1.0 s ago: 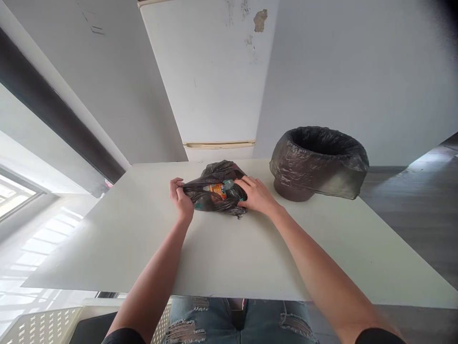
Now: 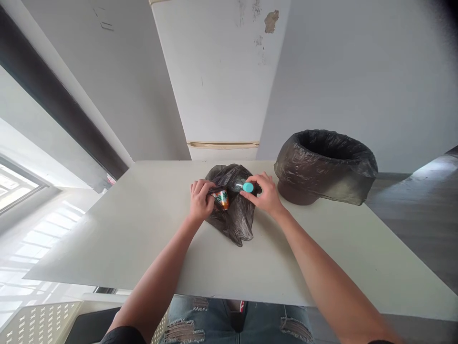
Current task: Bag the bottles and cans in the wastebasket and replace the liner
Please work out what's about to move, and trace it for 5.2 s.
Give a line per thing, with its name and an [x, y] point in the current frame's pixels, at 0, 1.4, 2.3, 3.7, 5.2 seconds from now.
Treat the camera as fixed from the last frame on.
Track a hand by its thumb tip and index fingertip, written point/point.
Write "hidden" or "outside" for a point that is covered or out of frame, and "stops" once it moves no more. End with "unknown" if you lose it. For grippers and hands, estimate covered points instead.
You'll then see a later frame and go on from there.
black plastic trash bag: [230, 204] [228, 213] [229, 213] [230, 217] [230, 217]
clear plastic bottle with teal cap: [240, 186] [168, 184] [144, 179] [145, 181] [167, 169]
left hand: [209, 196]/[216, 190] [179, 183]/[157, 178] [156, 180]/[134, 178] [158, 183]/[131, 182] [173, 183]/[165, 180]
right hand: [241, 191]/[247, 186] [241, 193]/[241, 184] [247, 190]/[240, 180] [232, 206]/[224, 192] [232, 205]/[230, 187]

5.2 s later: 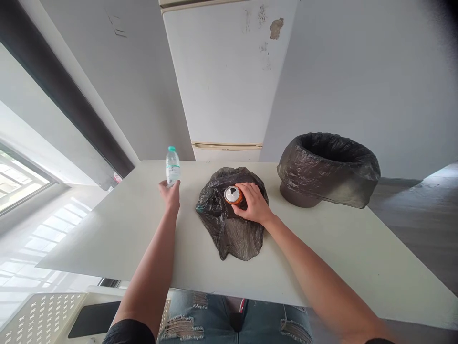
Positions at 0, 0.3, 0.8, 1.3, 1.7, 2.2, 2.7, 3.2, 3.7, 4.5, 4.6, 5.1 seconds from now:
clear plastic bottle with teal cap: [172, 167] [150, 171] [156, 174] stops
orange soda can: [234, 196] [234, 196] [236, 195] [236, 195] [237, 194] [235, 194] [189, 172] [180, 182] stops
left hand: [178, 181]/[170, 179] [174, 182]/[163, 182] [173, 189]/[158, 184] [168, 191]/[144, 182] [196, 184]/[199, 183] [234, 210]/[230, 185] [200, 179]/[185, 172] [189, 184]/[175, 182] [191, 188]/[174, 182] [212, 189]/[205, 187] [208, 189]/[205, 189] [210, 188]/[213, 191]
right hand: [234, 204]/[233, 187] [234, 204]/[233, 187] [236, 205]/[235, 186] [236, 204]/[236, 186] [239, 201]/[241, 184] [239, 201]/[237, 185] [242, 192]/[242, 193] [234, 199]/[231, 203] [235, 200]/[232, 203] [235, 202]/[230, 204] [234, 202]/[229, 204] [229, 212]/[225, 198]

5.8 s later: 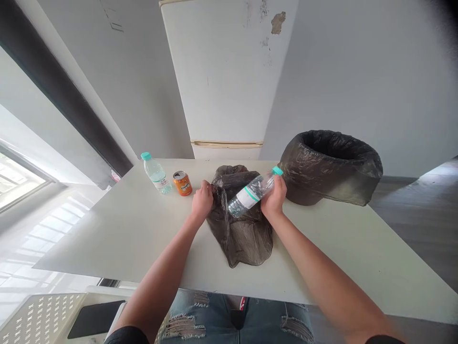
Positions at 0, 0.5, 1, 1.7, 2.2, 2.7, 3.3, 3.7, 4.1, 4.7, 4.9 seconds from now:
clear plastic bottle with teal cap: [252, 194] [250, 201] [230, 206] [127, 183] [138, 196] stops
orange soda can: hidden hidden hidden hidden hidden [246, 176] [244, 177] [241, 183] [238, 191] [236, 193] [224, 189]
left hand: [210, 187]/[211, 187] [211, 179]/[216, 189] [216, 211]/[232, 207] [155, 194]/[139, 188] [160, 207]/[139, 203] [149, 207]/[140, 204] [239, 202]/[243, 192] [239, 204]/[243, 193] [239, 203]/[232, 187] [240, 203]/[230, 184] [231, 202]/[220, 187]
right hand: [277, 175]/[268, 177] [271, 171]/[261, 177] [261, 182]/[246, 176] [240, 196]/[241, 207] [245, 191]/[242, 188] [253, 190]/[255, 187] [250, 189]/[250, 186] [248, 189]/[247, 189] [247, 186]/[245, 182] [255, 185]/[242, 182] [240, 192]/[236, 190]

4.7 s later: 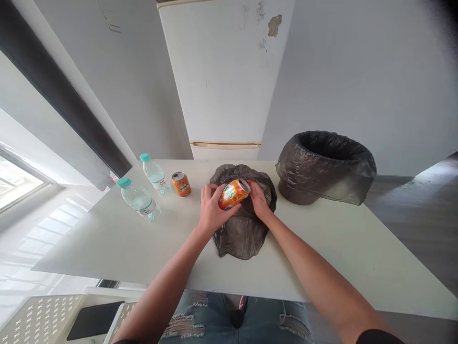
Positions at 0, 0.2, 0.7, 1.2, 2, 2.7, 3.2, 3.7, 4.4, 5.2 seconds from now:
black plastic trash bag: [242, 216] [238, 211] [238, 211] [238, 211] [237, 209] [232, 208] [241, 232] [239, 266] [322, 309] outside
orange soda can: [234, 193] [223, 190] [179, 204] stops
left hand: [238, 204]/[228, 185] [229, 202]/[218, 188] [189, 210]/[174, 204] [187, 211]/[173, 205] [206, 220]/[200, 221] [208, 227]/[212, 222] [173, 238]/[172, 241] [171, 235]/[166, 239] [210, 236]/[200, 213] [258, 278]/[263, 262]
right hand: [253, 186]/[240, 182] [238, 192]/[234, 190] [231, 202]/[230, 202] [231, 202]/[230, 202] [232, 202]/[240, 211] [249, 195]/[246, 180] [314, 328]/[300, 293] [269, 225]/[269, 217] [354, 221]/[354, 221] [304, 175]/[296, 173]

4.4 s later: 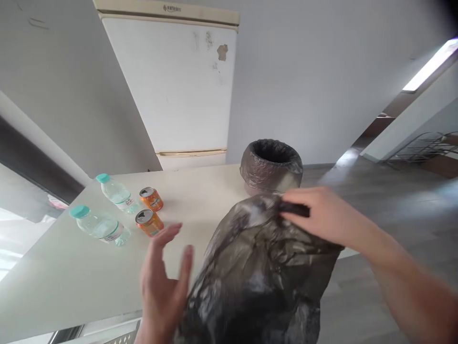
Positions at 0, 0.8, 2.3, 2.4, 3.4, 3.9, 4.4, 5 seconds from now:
black plastic trash bag: [261, 277] [241, 291] [255, 231] [254, 231] [235, 241] [257, 235] [252, 240] [230, 250]
left hand: [185, 248]/[173, 229] [228, 271]/[231, 257] [195, 245]/[199, 247] [186, 241]/[189, 243] [251, 239]/[251, 235] [205, 248]/[209, 248] [208, 256]/[210, 243] [202, 266]/[209, 240]
right hand: [284, 212]/[285, 211] [249, 186]/[245, 184] [298, 220]/[298, 217] [299, 218]/[299, 214] [280, 212]/[280, 226] [304, 211]/[304, 223] unknown

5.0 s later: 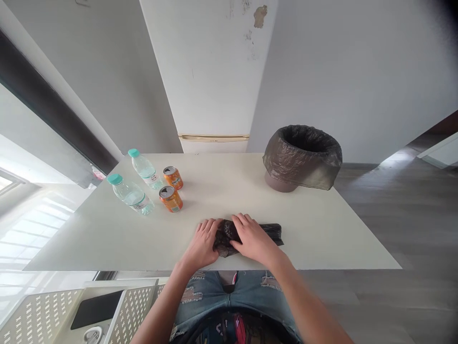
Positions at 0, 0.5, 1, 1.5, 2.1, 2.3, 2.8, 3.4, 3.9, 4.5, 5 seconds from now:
black plastic trash bag: [243, 236] [239, 238] [241, 233] [234, 234] [236, 237] [236, 238] [235, 238] [236, 248] [236, 241] [231, 235] [229, 238]
left hand: [215, 245]/[224, 223] [222, 240]/[234, 220] [231, 237]/[233, 224] [228, 245]/[233, 223] [224, 245]/[228, 223] [219, 242]/[225, 225] [229, 262]/[230, 241] [214, 250]/[220, 249] [220, 244]/[226, 230] [227, 245]/[230, 235] [227, 245]/[225, 239]
right hand: [233, 239]/[229, 220] [251, 242]/[246, 217] [253, 237]/[247, 215] [232, 243]/[229, 220] [251, 236]/[249, 216] [253, 236]/[253, 215] [252, 254]/[246, 245] [258, 260]/[252, 255] [255, 232]/[249, 235] [231, 250]/[222, 230] [232, 244]/[234, 237]

